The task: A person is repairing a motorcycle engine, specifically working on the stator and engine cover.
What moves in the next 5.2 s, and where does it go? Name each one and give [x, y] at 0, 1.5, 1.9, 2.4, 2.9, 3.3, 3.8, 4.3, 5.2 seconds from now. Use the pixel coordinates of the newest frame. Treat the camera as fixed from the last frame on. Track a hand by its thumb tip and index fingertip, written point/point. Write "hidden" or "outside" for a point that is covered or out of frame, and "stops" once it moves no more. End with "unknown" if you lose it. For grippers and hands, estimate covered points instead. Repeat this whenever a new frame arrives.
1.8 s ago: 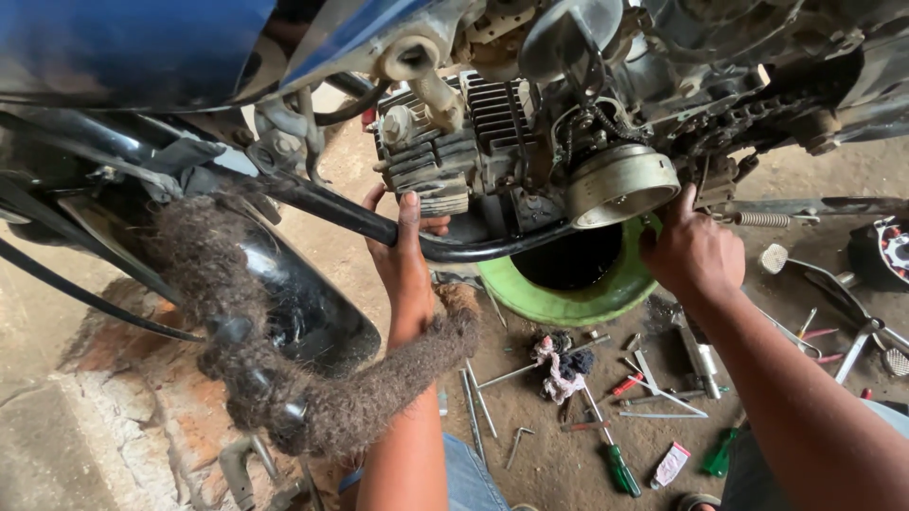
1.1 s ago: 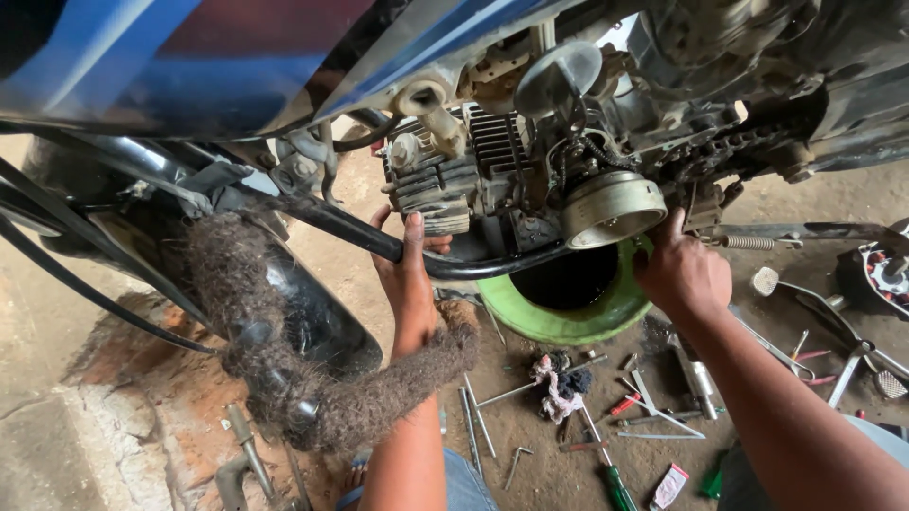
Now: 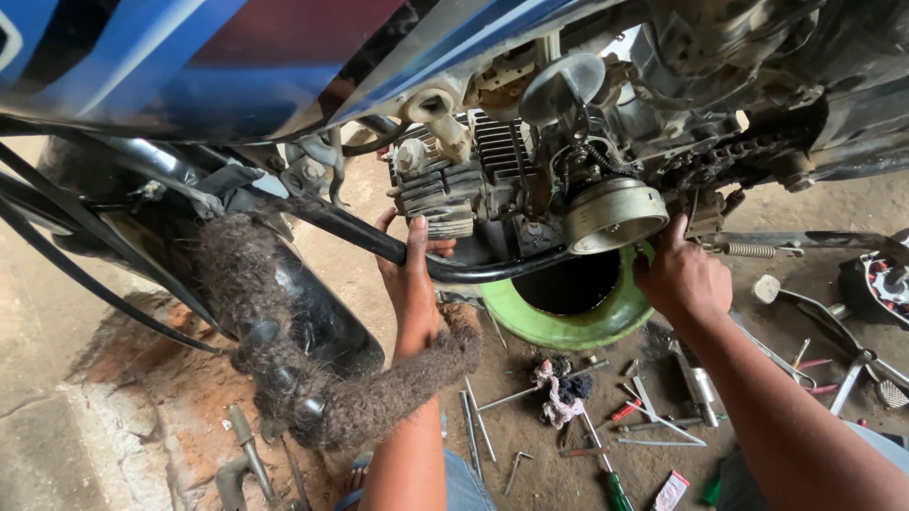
left hand: [419, 220]/[394, 210] [420, 225]/[390, 211] [424, 228]/[376, 219] [435, 259]/[379, 221] [366, 274]/[373, 269] [394, 308]/[450, 321] [395, 306]/[448, 323] [413, 306]/[462, 307] [430, 249]/[454, 240]
right hand: [635, 255]/[683, 224] [635, 252]/[686, 215] [636, 249]/[686, 213] [637, 250]/[688, 211] [639, 246]/[684, 216] [637, 246]/[688, 209] [640, 242]/[691, 208] [637, 240]/[696, 199] [623, 232]/[661, 212]

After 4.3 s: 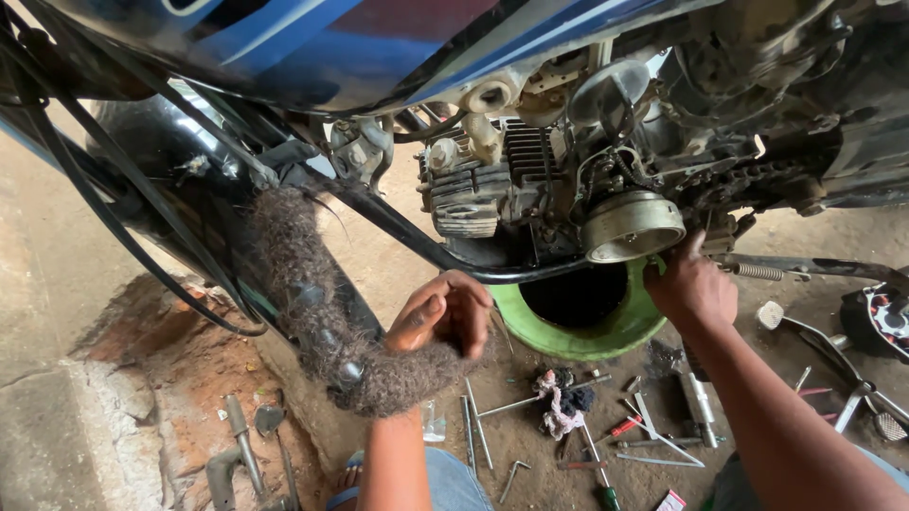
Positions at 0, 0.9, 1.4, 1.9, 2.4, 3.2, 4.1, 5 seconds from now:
left hand: [437, 293]/[480, 301] [453, 244]/[475, 239] [448, 245]/[459, 227] [430, 257]/[443, 251] [436, 248]/[448, 233] [444, 250]/[447, 222] [447, 249]/[454, 227] [481, 302]/[473, 222]
right hand: [646, 264]/[707, 231] [633, 255]/[670, 241] [628, 259]/[655, 244] unknown

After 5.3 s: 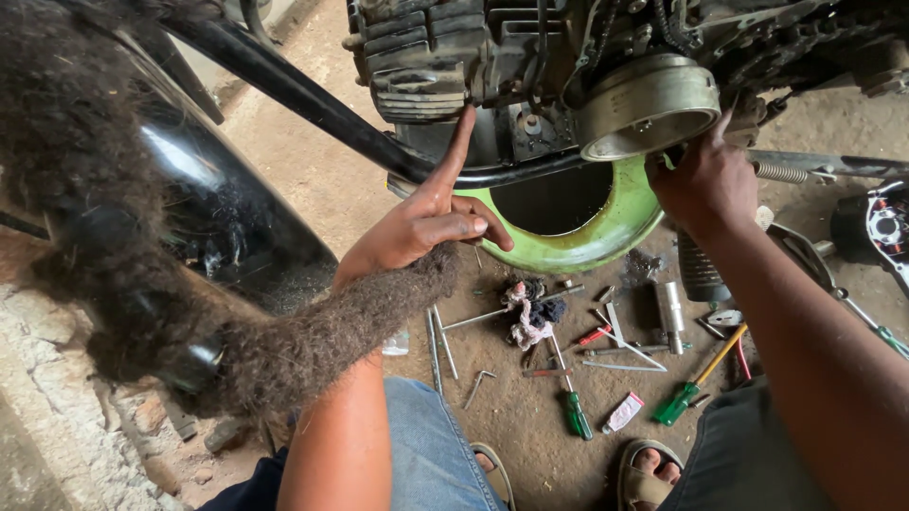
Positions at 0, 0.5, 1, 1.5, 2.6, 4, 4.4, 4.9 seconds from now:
engine cover with stator coil and wires: [875, 227] [875, 227] [875, 227] [875, 227] [875, 227] [714, 292] [511, 393] [473, 400]
left hand: [482, 231]/[469, 112] [481, 228]/[469, 109] [481, 218]/[510, 155] [480, 210]/[510, 158] [427, 184]/[478, 198] [259, 273]/[357, 249] [287, 285]/[334, 258] [451, 328]/[452, 350]
right hand: [650, 155]/[721, 119] [653, 154]/[718, 125] [649, 155]/[736, 106] [652, 150]/[740, 100] [899, 344]/[894, 331] [803, 325]/[798, 308] [574, 325]/[551, 321] [525, 349]/[517, 334]

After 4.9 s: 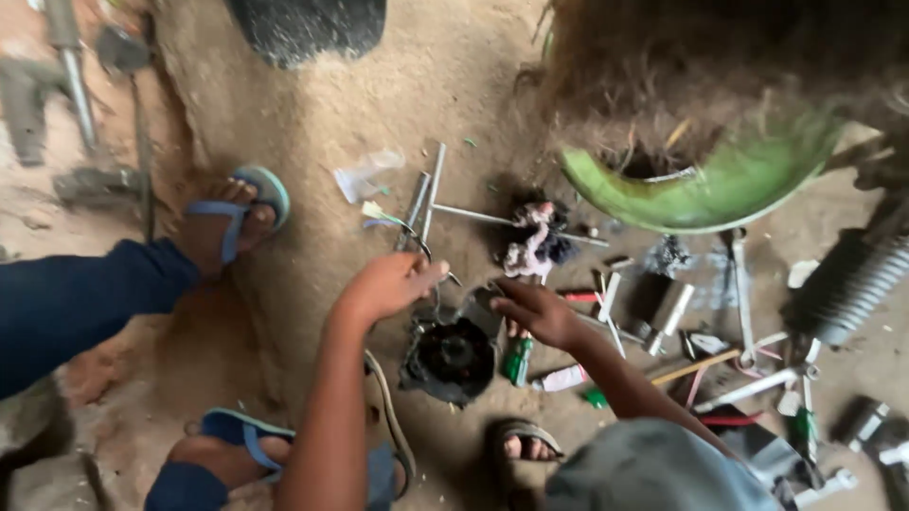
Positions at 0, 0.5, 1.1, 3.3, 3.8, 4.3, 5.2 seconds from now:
engine cover with stator coil and wires: [454, 352] [476, 347] [466, 278] stops
pink and navy rag: [533, 240] [533, 240] [533, 240] [533, 240] [533, 240] [533, 240] [533, 201]
left hand: [440, 254]/[429, 276] [466, 295]/[450, 294] [449, 285]/[435, 280] [357, 119]/[378, 75] [327, 104]/outside [216, 141]/[270, 31] [492, 219]/[506, 204]
right hand: [502, 305]/[497, 284] [588, 269]/[582, 258] [612, 283]/[623, 282] unknown

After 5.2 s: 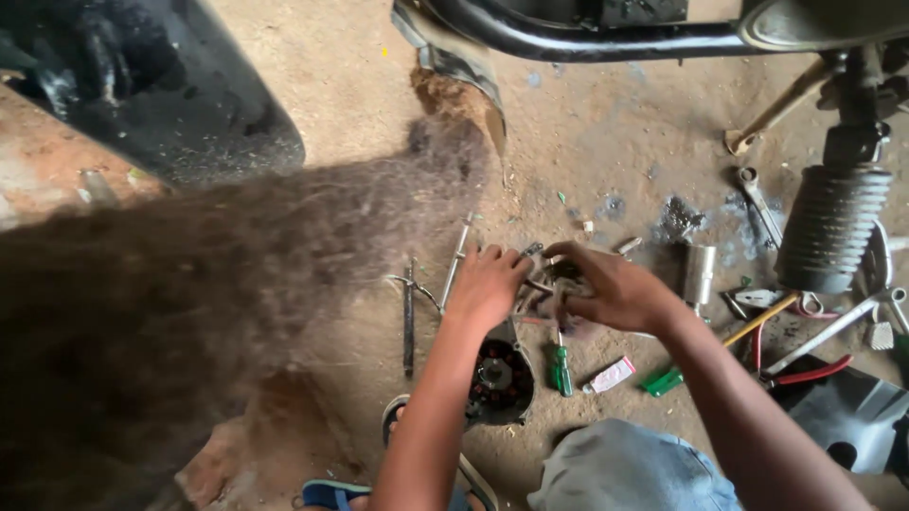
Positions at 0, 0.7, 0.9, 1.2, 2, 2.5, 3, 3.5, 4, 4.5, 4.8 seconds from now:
engine cover with stator coil and wires: [497, 376] [497, 376] [497, 376] [497, 376] [497, 376] [497, 376] [480, 402] [497, 400] [516, 380] [522, 380] [515, 377]
pink and navy rag: [554, 287] [627, 285] [531, 292] [471, 314] [360, 354] [355, 367] stops
T-handle socket wrench: [503, 266] [503, 266] [503, 266] [503, 266] [487, 238] stops
long dark bolts: hidden hidden hidden hidden [501, 276] [501, 276] [509, 298] [538, 303] [571, 309] [544, 310] [526, 295]
left hand: [512, 279]/[524, 260] [551, 256]/[547, 233] [523, 264]/[529, 249] [434, 345]/[435, 333] [379, 339]/[360, 330] [430, 340]/[424, 341] [458, 364]/[453, 357] [466, 367]/[458, 364] [475, 369]/[469, 370] [477, 378]/[469, 379] [475, 381]/[469, 380]
right hand: [566, 297]/[557, 260] [642, 303]/[641, 266] [567, 294]/[552, 254] [535, 330]/[525, 318] [551, 260]/[546, 247] [516, 285]/[509, 270] [524, 290]/[522, 280] [522, 292]/[530, 280] [567, 315]/[567, 312] [533, 312]/[544, 312] [504, 305]/[514, 299]

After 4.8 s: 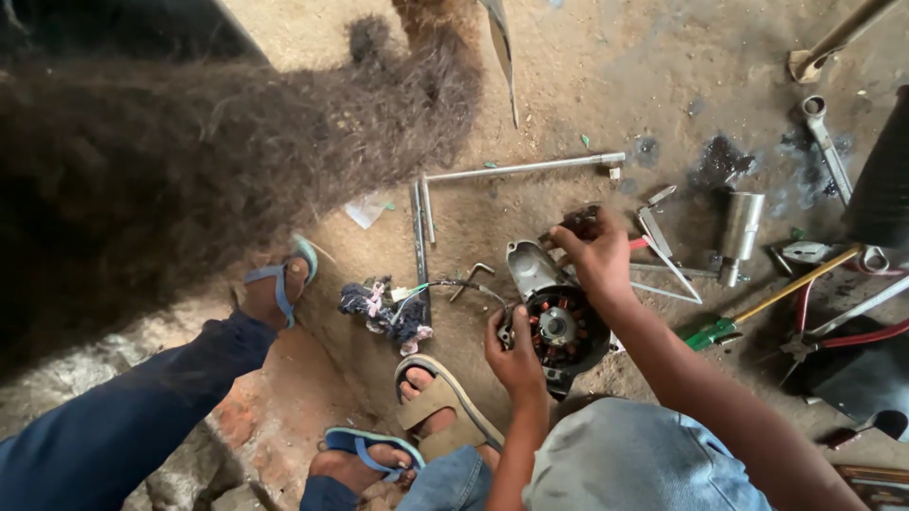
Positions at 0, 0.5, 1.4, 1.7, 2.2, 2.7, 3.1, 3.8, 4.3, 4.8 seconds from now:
engine cover with stator coil and wires: [557, 321] [555, 314] [562, 303] [541, 239] [531, 201] [527, 189] [540, 181] [561, 154] [570, 154] [572, 155]
long dark bolts: [579, 226] [580, 223] [603, 212] [626, 241] [598, 175] [615, 220] [608, 230] [604, 241] [612, 249] [609, 248]
left hand: [519, 310]/[513, 309] [525, 308]/[518, 306] [515, 296]/[509, 294] [492, 239]/[485, 238] [488, 195]/[481, 195] [480, 199]/[475, 203] [477, 202]/[474, 205] [503, 221]/[492, 220] [514, 224]/[499, 229] [516, 224]/[500, 230]
right hand: [555, 233]/[567, 226] [554, 228]/[572, 226] [578, 225]/[592, 216] [614, 246]/[620, 236] [586, 198]/[600, 180] [603, 234]/[622, 219] [590, 252]/[604, 240] [594, 271]/[599, 269] [600, 268]/[610, 265] [594, 266]/[602, 262]

